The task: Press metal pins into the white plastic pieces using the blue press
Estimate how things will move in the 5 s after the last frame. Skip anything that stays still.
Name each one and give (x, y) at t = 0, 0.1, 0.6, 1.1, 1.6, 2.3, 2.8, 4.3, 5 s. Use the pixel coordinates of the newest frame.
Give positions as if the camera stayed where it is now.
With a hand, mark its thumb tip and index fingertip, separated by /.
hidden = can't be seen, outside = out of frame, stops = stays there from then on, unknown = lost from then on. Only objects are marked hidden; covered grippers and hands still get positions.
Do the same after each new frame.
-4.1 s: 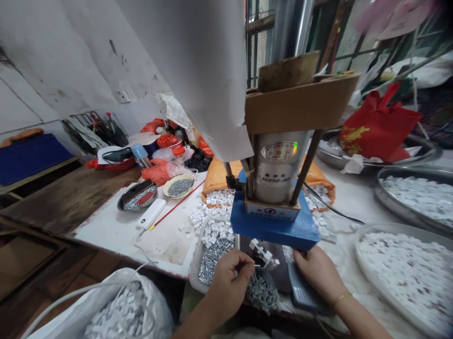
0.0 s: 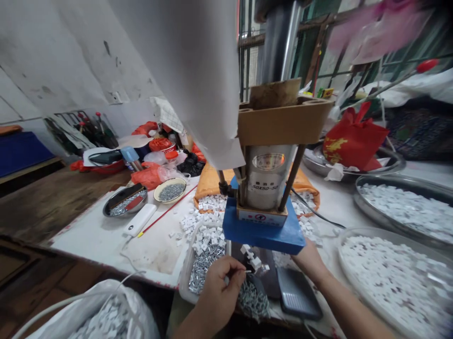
small metal pin: (248, 271) (253, 270) (258, 275) hidden hidden hidden hidden hidden hidden
small white plastic piece: hidden hidden (260, 271) (253, 258) (247, 247) (251, 251) hidden hidden hidden
left hand: (240, 271)/(245, 276) (245, 271)/(251, 276) (251, 276)/(253, 282) (252, 285)/(264, 278) (241, 247)/(247, 249) (247, 250)/(251, 254) (247, 257)/(257, 260) (226, 251)/(232, 252) (220, 275)/(224, 273)
right hand: (282, 231)/(281, 233) (285, 241)/(281, 245) (262, 270)/(259, 265) (254, 270)/(256, 276) (261, 250)/(257, 247) (249, 255)/(246, 250) (267, 269)/(266, 257) (245, 262)/(245, 254) (254, 271)/(256, 283)

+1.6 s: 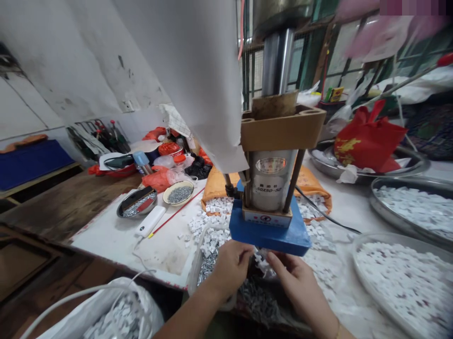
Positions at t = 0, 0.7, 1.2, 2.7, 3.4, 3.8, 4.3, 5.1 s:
small metal pin: hidden hidden hidden hidden hidden hidden (254, 278) (247, 271)
left hand: (248, 250)/(255, 253) (254, 254)/(259, 258) (254, 261)/(265, 264) (233, 254)/(240, 255) (228, 278)/(232, 277) (224, 269)/(230, 273) (247, 281)/(253, 282) (237, 268)/(244, 272)
right hand: (269, 254)/(265, 251) (257, 259)/(254, 253) (276, 273)/(275, 261) (253, 265)/(253, 258) (263, 275)/(265, 288) (261, 276)/(265, 286) (269, 281)/(267, 278) (263, 284)/(262, 275)

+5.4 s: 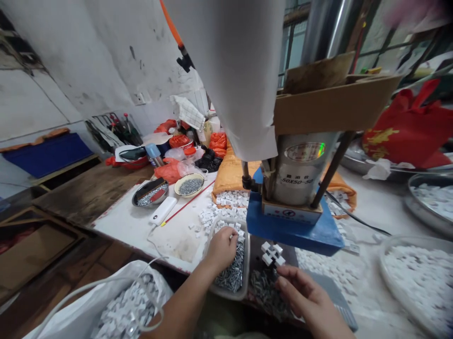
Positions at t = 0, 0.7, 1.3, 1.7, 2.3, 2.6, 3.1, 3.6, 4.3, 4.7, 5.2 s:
black holder with white plastic pieces: (273, 255) (273, 255) (273, 255) (273, 255) (273, 255) (273, 255) (279, 263) (281, 261) (280, 260) (280, 277) (280, 281)
small white plastic piece: hidden hidden (271, 275) (278, 278) (270, 252) (269, 250) hidden hidden hidden hidden hidden
left hand: (234, 236)/(238, 241) (237, 247)/(240, 251) (270, 285)/(265, 279) (275, 291)/(284, 279) (265, 257)/(274, 258) (265, 250)/(271, 252) (268, 250)/(275, 252) (269, 257)/(280, 260) (268, 257)/(272, 252) (271, 262)/(271, 272) (269, 268)/(276, 268)
right hand: (279, 277)/(277, 274) (280, 277)/(277, 277) (271, 278)/(263, 274) (280, 274)/(269, 273) (289, 264)/(280, 262) (288, 262)/(286, 257) (270, 263)/(269, 248) (310, 301)/(309, 287) (281, 269)/(279, 247) (283, 289)/(278, 262) (277, 280)/(276, 275)

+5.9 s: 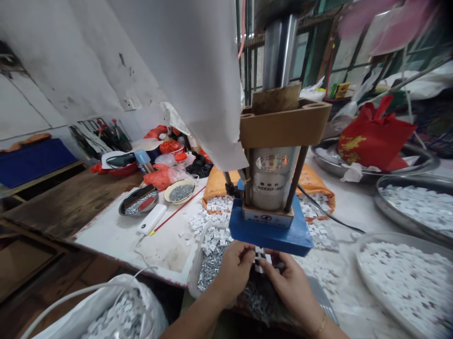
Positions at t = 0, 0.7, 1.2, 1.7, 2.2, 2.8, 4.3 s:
small metal pin: hidden hidden hidden (266, 282) (267, 278) (267, 273) (266, 273)
left hand: (250, 251)/(257, 250) (226, 270)/(230, 274) (234, 265)/(235, 271) (258, 284)/(265, 287) (258, 286)/(264, 287) (261, 283)/(265, 284) (257, 281)/(261, 286)
right hand: (264, 256)/(264, 251) (266, 271)/(269, 255) (263, 290)/(262, 304) (266, 280)/(263, 291) (268, 281)/(261, 291) (264, 279)/(265, 298) (264, 277)/(267, 297)

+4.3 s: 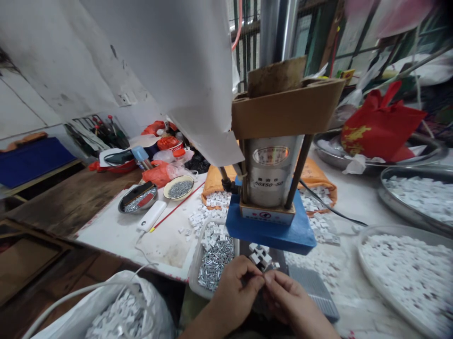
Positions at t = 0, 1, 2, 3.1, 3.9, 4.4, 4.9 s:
small metal pin: (266, 269) (267, 270) (267, 271) (269, 278) (258, 273) (267, 272) (261, 271)
left hand: (257, 277)/(261, 283) (261, 281)/(265, 287) (261, 285)/(266, 289) (262, 279)/(267, 286) (248, 273)/(253, 278) (258, 272)/(262, 277) (250, 272)/(256, 276)
right hand: (264, 274)/(268, 293) (265, 274)/(270, 292) (265, 276)/(269, 293) (271, 276)/(272, 287) (286, 230)/(281, 230) (299, 238)/(293, 234) (295, 247)/(289, 245)

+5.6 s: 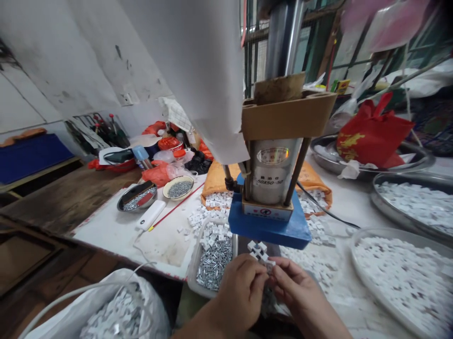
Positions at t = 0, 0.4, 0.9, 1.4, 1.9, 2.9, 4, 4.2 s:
left hand: (260, 275)/(267, 281) (261, 275)/(261, 277) (263, 281)/(276, 273) (258, 271)/(267, 268) (258, 267)/(268, 269) (259, 265)/(268, 267) (260, 269)/(269, 272) (260, 270)/(270, 273)
right hand: (271, 266)/(269, 262) (270, 271)/(265, 267) (268, 267)/(263, 267) (267, 265)/(260, 261) (267, 265)/(263, 262) (267, 263)/(264, 270) stops

